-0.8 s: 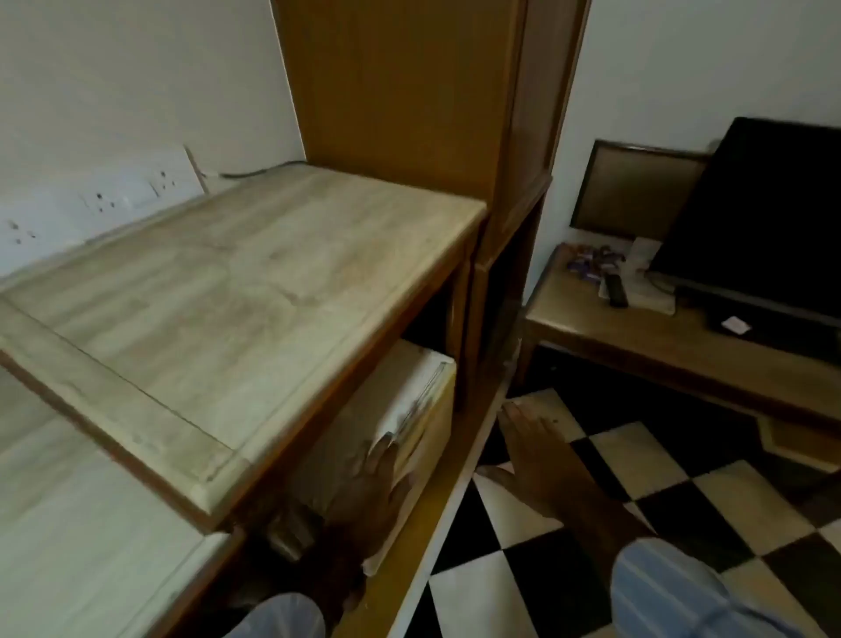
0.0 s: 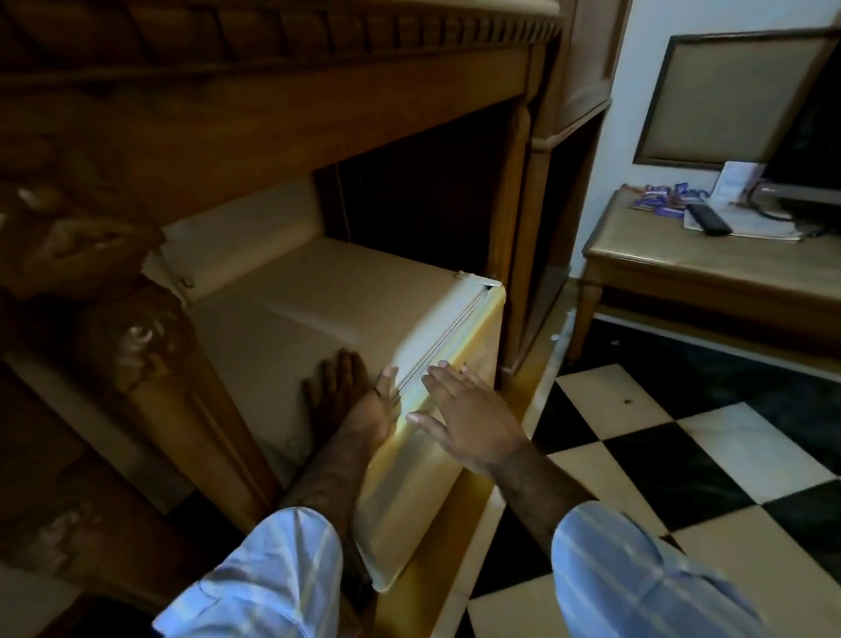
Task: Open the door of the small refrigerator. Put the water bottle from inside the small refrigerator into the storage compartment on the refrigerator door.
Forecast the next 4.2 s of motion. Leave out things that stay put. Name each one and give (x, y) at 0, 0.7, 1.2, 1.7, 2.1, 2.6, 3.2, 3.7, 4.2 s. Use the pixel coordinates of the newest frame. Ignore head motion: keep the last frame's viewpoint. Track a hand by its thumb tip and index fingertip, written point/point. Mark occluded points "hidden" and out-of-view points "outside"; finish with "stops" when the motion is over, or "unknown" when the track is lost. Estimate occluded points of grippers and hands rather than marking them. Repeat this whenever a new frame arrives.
small refrigerator door: (434, 441) (585, 452) (592, 454) (597, 443) (605, 443) (607, 444) (596, 444) stops
clear water bottle with pink cap: hidden hidden hidden (424, 490) (541, 436) (524, 420) stops
clear water bottle with pink cap: hidden hidden (413, 454) (413, 454) (413, 454) (413, 454) (419, 446) (424, 440) (518, 440)
left hand: (392, 374)/(352, 353) (407, 424)/(400, 374) unknown
right hand: (411, 413)/(423, 372) (587, 454)/(598, 372) (617, 451)/(608, 373) (614, 453)/(608, 375) (612, 457)/(606, 375) stops

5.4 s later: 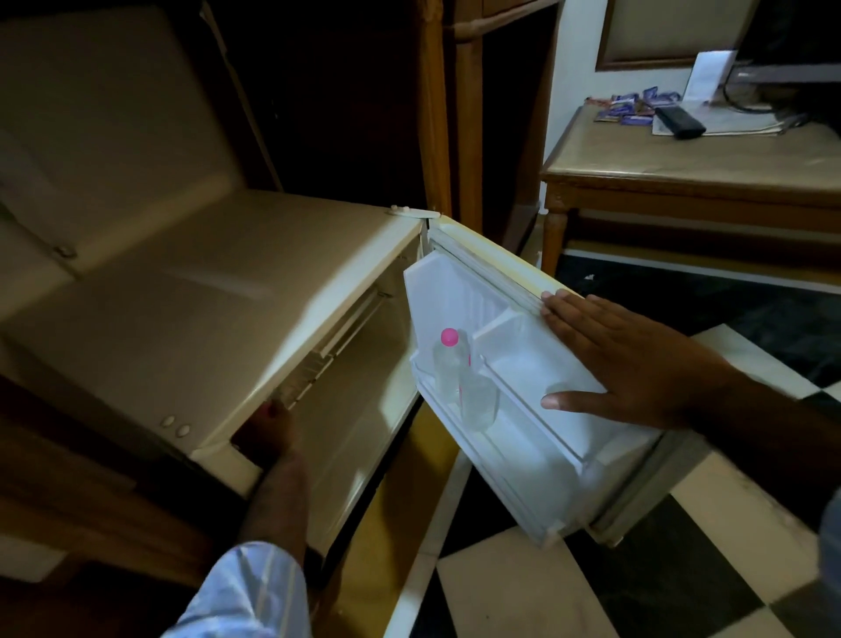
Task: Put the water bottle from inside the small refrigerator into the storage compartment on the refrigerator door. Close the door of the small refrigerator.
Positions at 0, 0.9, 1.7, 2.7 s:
small refrigerator door: (539, 388) (540, 393) (506, 405) (349, 406)
labelled water bottle with pink cap: (297, 384) (494, 422) (471, 441) hidden
left hand: (276, 400)/(268, 407) (481, 390)/(471, 394) (379, 361)/(344, 307) (296, 348)/(244, 329)
right hand: (552, 396)/(545, 303) (541, 396)/(540, 309) (489, 377)/(542, 297) (343, 352)/(379, 285)

